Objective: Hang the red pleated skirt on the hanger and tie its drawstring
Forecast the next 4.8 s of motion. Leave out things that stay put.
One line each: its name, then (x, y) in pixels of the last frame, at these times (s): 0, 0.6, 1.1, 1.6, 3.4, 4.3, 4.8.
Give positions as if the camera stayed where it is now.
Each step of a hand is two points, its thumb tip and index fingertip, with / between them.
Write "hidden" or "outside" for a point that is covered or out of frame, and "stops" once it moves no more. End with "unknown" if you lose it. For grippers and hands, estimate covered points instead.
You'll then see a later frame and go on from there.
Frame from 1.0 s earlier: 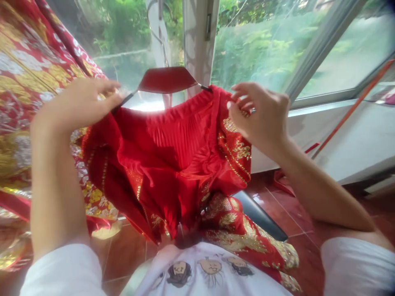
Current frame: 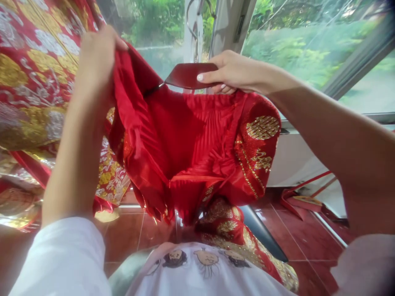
red pleated skirt with gold embroidery: (191, 152) (189, 153) (188, 153) (188, 156) (199, 157) (202, 151) (199, 153)
left hand: (139, 62)/(143, 76) (145, 103)/(138, 110) (140, 109)/(131, 114) (145, 82)/(127, 100) (228, 81)/(225, 76) (216, 84)/(232, 88) (225, 83)/(240, 79)
right hand: (197, 82)/(201, 87) (256, 104)/(247, 98) (254, 94)/(246, 98) (245, 89)/(251, 100) (259, 53)/(253, 49) (282, 90)/(302, 106) unknown

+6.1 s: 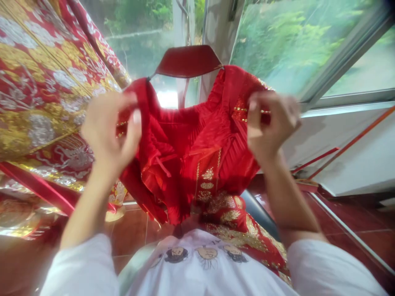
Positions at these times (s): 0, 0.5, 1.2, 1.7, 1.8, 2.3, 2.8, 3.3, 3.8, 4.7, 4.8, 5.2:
red pleated skirt with gold embroidery: (188, 144) (194, 138) (200, 141) (197, 140) (199, 141) (199, 141) (201, 134) stops
left hand: (139, 129)/(137, 115) (184, 159)/(183, 159) (189, 188)/(188, 188) (188, 192)/(186, 188) (188, 194)/(188, 191) (187, 186)/(186, 184) (189, 171)/(192, 176) (193, 181)/(195, 176) (189, 186)/(184, 179) (183, 197)/(172, 191) (184, 195)/(176, 189) (169, 213)/(167, 205)
right hand: (245, 107)/(241, 106) (190, 167)/(187, 167) (189, 188)/(188, 190) (193, 189)/(197, 197) (190, 190)/(197, 200) (187, 170)/(187, 177) (187, 164)/(187, 175) (192, 152)/(190, 158) (197, 148)/(193, 156) (195, 196)/(194, 195) (191, 204)/(191, 202) (198, 213)/(198, 212)

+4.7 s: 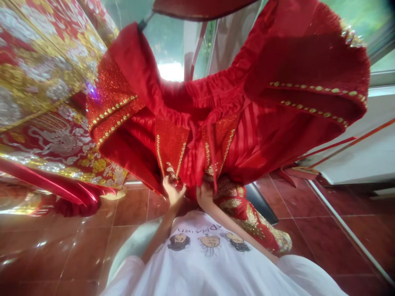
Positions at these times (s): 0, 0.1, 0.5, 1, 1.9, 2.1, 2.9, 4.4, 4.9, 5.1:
red pleated skirt with gold embroidery: (207, 115) (207, 117) (204, 117) (206, 121) (204, 128) (204, 124) (198, 134) hidden (202, 130) (208, 133)
red-brown clip hanger: (201, 7) (201, 7) (201, 7) (201, 7) (201, 7) (201, 7) outside outside outside outside
left hand: (183, 184)/(172, 177) (184, 181)/(176, 175) (169, 198)/(166, 190) (161, 173)/(151, 167) (176, 161)/(175, 162) (176, 155)/(171, 154) (117, 118)/(115, 123) unknown
right hand: (196, 184)/(195, 182) (191, 191)/(191, 189) (198, 199)/(198, 199) (203, 180)/(205, 181) (224, 160)/(218, 160) (219, 149)/(218, 149) outside (188, 4)/outside outside (288, 32)/(296, 28)

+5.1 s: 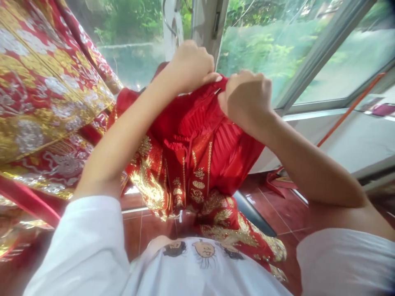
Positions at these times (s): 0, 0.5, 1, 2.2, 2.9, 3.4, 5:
red-brown clip hanger: (167, 70) (167, 71) (167, 67) (186, 72) (186, 73) (184, 73) (181, 72)
left hand: (217, 80)/(206, 76) (208, 76)/(205, 69) (207, 73)/(219, 74) (152, 124)/(157, 120) (152, 127)/(149, 126) (152, 95)/(145, 89) unknown
right hand: (223, 92)/(228, 89) (227, 83)/(219, 70) unknown

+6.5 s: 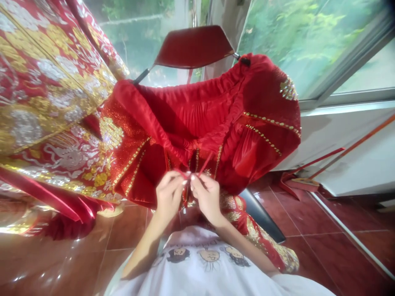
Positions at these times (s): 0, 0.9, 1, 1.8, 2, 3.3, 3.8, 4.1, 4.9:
red pleated skirt with gold embroidery: (194, 140) (194, 140) (194, 140) (198, 142) (199, 143) (202, 150) (207, 154) (201, 151) (203, 145)
left hand: (185, 180)/(191, 177) (189, 170)/(184, 170) (184, 172)/(180, 171) (183, 182)/(184, 184) (190, 173)/(198, 177) (198, 137)/(188, 130) (198, 128)/(192, 121) (157, 103)/(141, 110) (184, 95)/(181, 105)
right hand: (190, 176)/(188, 180) (187, 175)/(193, 180) (187, 175)/(193, 180) (190, 178)/(197, 181) (189, 180)/(195, 182) (213, 121)/(204, 118) (212, 115)/(214, 118) (249, 77)/(260, 77) (206, 95)/(213, 84)

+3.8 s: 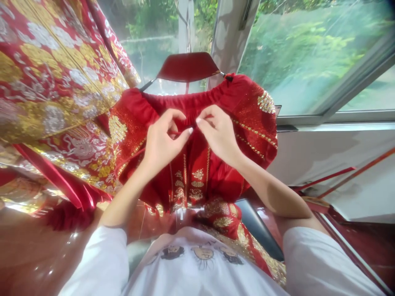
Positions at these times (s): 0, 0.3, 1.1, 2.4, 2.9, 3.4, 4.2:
red pleated skirt with gold embroidery: (194, 152) (188, 149) (191, 144) (187, 144) (187, 145) (189, 148) (190, 147)
left hand: (188, 130)/(183, 123) (155, 108)/(143, 112) (177, 103)/(175, 110) (177, 114)/(177, 112) (173, 115)/(170, 113) (169, 117)/(165, 116) (170, 111)/(162, 116)
right hand: (201, 120)/(203, 123) (230, 92)/(237, 93) (195, 104)/(201, 96) (202, 107)/(205, 75) (199, 107)/(193, 96) (201, 118)/(200, 111) (213, 100)/(223, 94)

